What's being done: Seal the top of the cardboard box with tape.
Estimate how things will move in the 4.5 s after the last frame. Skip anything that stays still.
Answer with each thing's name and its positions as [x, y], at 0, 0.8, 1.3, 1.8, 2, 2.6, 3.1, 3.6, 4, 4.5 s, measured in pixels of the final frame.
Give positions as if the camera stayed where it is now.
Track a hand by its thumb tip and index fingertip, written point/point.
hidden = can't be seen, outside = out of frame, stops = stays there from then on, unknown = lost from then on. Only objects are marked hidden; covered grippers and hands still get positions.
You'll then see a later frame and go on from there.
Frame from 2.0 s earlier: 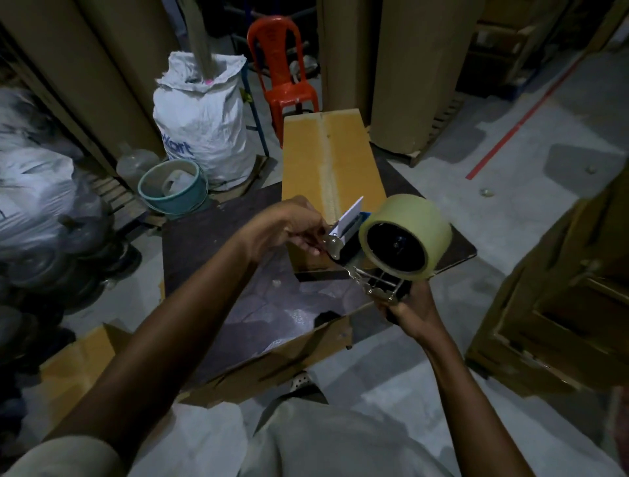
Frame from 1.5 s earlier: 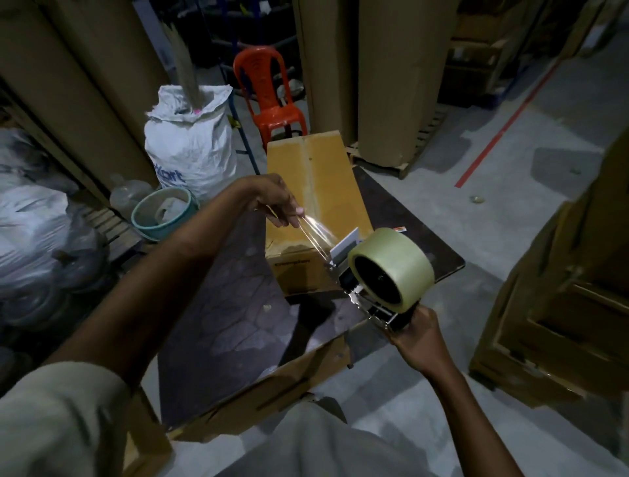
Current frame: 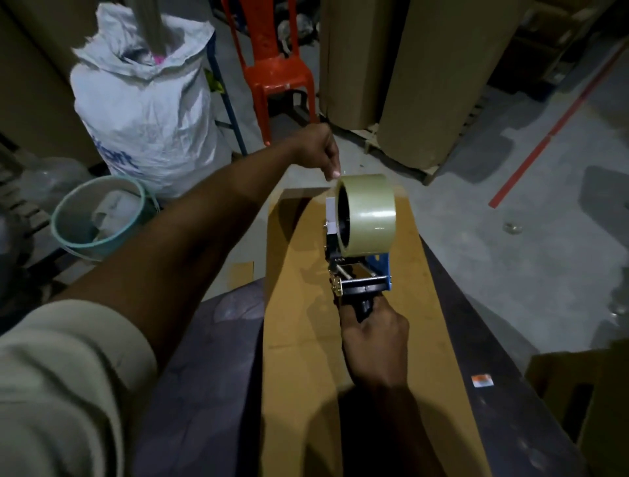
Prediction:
brown Crompton cardboard box: [359, 339] [359, 348] [361, 347] [356, 350] [354, 350] [356, 349] [352, 348] [352, 353] [354, 378] [351, 398]
blue tape dispenser with clear tape roll: [360, 246] [356, 241] [375, 314] [369, 313] [369, 313] [382, 403] [380, 400] [378, 402] outside outside
left hand: [333, 173]/[334, 171] [335, 189]/[331, 202] [342, 181]/[338, 200] [325, 273]/[344, 261] [327, 235]/[342, 222] [335, 258]/[353, 240] [335, 295]/[350, 266] [334, 353]/[343, 338] [337, 368]/[358, 339] [347, 420]/[362, 379]
right hand: [347, 302]/[354, 313] [344, 292]/[349, 304] [356, 373]/[362, 393] [353, 371]/[360, 392] [352, 369]/[363, 394] outside [360, 471]/outside [357, 471]/outside outside outside

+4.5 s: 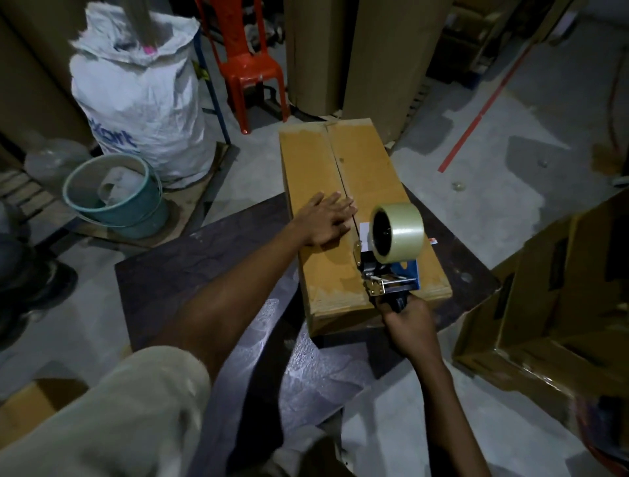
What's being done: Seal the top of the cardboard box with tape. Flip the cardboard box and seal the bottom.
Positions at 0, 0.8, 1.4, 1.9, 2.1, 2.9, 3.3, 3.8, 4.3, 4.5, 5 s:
brown Crompton cardboard box: [352, 214] [346, 216] [352, 219] [349, 225] [349, 226] [356, 231] [360, 229] [361, 227] [361, 235] [357, 228] [340, 255]
blue tape dispenser with clear tape roll: [390, 258] [387, 257] [408, 297] [415, 321] [414, 324] [399, 394] [433, 391] [441, 381] [456, 314] [466, 312] [478, 323]
left hand: [351, 223]/[357, 209] [346, 318]/[355, 242] [358, 320]/[372, 259] [367, 319]/[380, 277] [371, 317]/[375, 290] [374, 303]/[382, 284] [397, 313]/[377, 285] [372, 317]/[398, 296] [384, 329]/[396, 308] [341, 289]/[331, 266] [377, 349]/[377, 357]
right hand: [381, 304]/[387, 314] [383, 310]/[386, 316] [402, 359]/[406, 364] [409, 381]/[412, 387] [404, 384]/[407, 392] [389, 439]/[395, 458] [411, 433]/[418, 459] [408, 429]/[421, 463] [411, 353]/[418, 375] [418, 345]/[419, 353] [434, 346]/[434, 354]

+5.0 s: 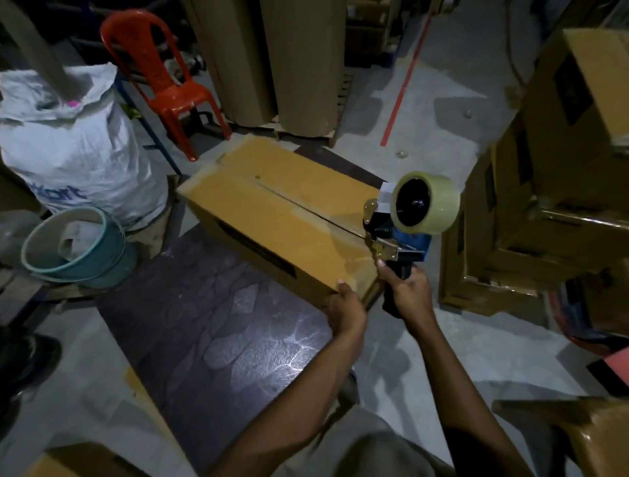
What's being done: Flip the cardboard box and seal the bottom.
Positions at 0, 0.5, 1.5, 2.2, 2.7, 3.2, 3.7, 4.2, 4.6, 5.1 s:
brown Crompton cardboard box: [290, 218] [285, 238] [291, 241] [293, 237] [299, 237] [282, 239] stops
blue tape dispenser with clear tape roll: [406, 231] [472, 243] [467, 272] [379, 211] [351, 217] [394, 215] [432, 230] [435, 232] [421, 211] [435, 213]
left hand: [340, 283]/[345, 294] [392, 245]/[422, 274] [397, 262]/[407, 281] [265, 231]/[258, 212] [208, 232]/[177, 227] [345, 195]/[351, 218] [366, 230]/[379, 229] [373, 235]/[389, 238] [369, 220]/[380, 221] [377, 200]/[385, 205]
right hand: [379, 261]/[383, 269] [444, 283]/[447, 304] [448, 322]/[451, 328] [350, 242]/[346, 249] [325, 250]/[322, 257] [363, 260]/[360, 262] [397, 288]/[402, 280] [411, 287]/[423, 285] [399, 260]/[419, 263] [416, 250]/[417, 256]

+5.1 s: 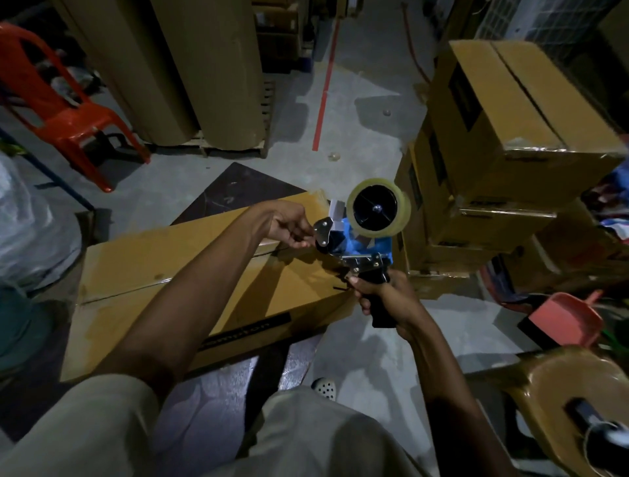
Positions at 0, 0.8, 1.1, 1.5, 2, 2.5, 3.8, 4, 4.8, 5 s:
blue tape dispenser with clear tape roll: [364, 239] [381, 236] [372, 218] [362, 214] [379, 231] [368, 234] [364, 232] [365, 234] [376, 253] [381, 253]
left hand: [306, 232]/[315, 237] [323, 229]/[330, 231] [316, 217]/[325, 215] [306, 216]/[314, 220] [315, 194]/[315, 197] [317, 183]/[312, 175] [324, 204]/[331, 188] [322, 200]/[329, 186] [333, 222]/[331, 198] [335, 221]/[331, 198]
right hand: [351, 283]/[354, 286] [354, 290]/[366, 276] [345, 270]/[357, 259] [350, 252]/[351, 256] [367, 273]/[374, 283] [356, 278]/[369, 291] [353, 276]/[359, 284] [353, 278]/[358, 286] [338, 327]/[359, 303] [344, 308]/[367, 301]

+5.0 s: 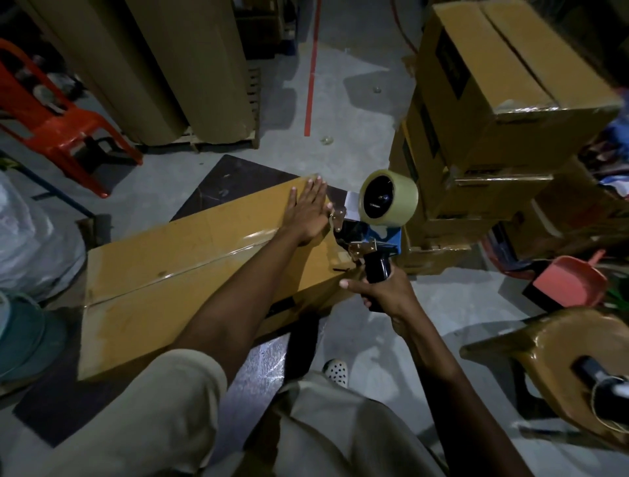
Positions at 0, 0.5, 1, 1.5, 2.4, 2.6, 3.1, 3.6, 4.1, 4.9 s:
brown Crompton cardboard box: [216, 273] [216, 273] [221, 273] [222, 272] [223, 284] [223, 288] [224, 285] [234, 271] [233, 272] [229, 275]
blue tape dispenser with clear tape roll: [375, 228] [369, 233] [378, 244] [389, 260] [397, 283] [405, 294] [402, 303] [404, 314] [403, 312] [390, 318]
left hand: [328, 203]/[322, 179] [329, 202]/[321, 180] [336, 232]/[342, 217] [340, 234]/[350, 225] [352, 249]/[361, 237] [359, 248]/[360, 235] [360, 247]/[360, 246] [369, 256]/[373, 254] [366, 252]/[369, 248] [365, 252]/[364, 244]
right hand: [343, 286]/[365, 277] [345, 288]/[361, 280] [363, 303]/[370, 291] [374, 325]/[380, 313] [371, 344]/[385, 336] [375, 356]/[391, 348] [380, 370]/[392, 361] [389, 386]/[398, 374] [389, 385]/[397, 374] [390, 393]/[396, 383]

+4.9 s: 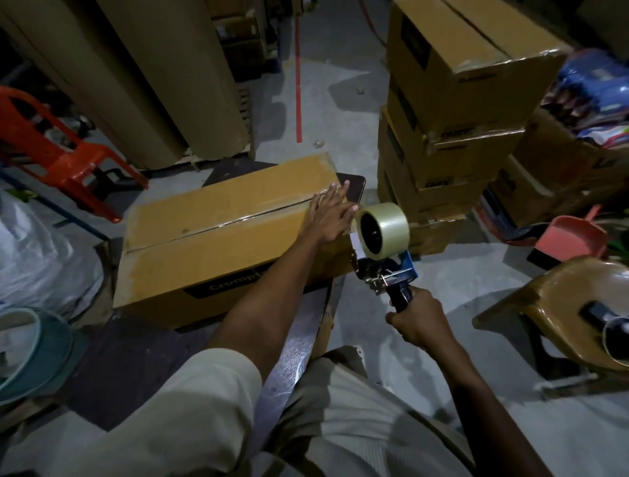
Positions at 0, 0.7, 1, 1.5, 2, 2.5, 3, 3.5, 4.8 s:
blue tape dispenser with clear tape roll: [382, 258] [388, 299] [341, 312] [297, 339] [288, 324] stops
left hand: [355, 207]/[354, 204] [354, 207]/[355, 210] [355, 222]/[359, 220] [357, 235]/[362, 227] [336, 198]/[337, 196] [333, 175]/[327, 167] [324, 152]/[320, 163] [324, 154]/[319, 157] [337, 238]/[341, 223]
right hand: [390, 320]/[394, 310] [402, 361]/[406, 353] [377, 351]/[376, 339] [327, 344]/[320, 320] [353, 232]/[354, 228] [332, 205]/[341, 188] [325, 178]/[330, 162] [336, 200]/[344, 191] [364, 215]/[359, 219]

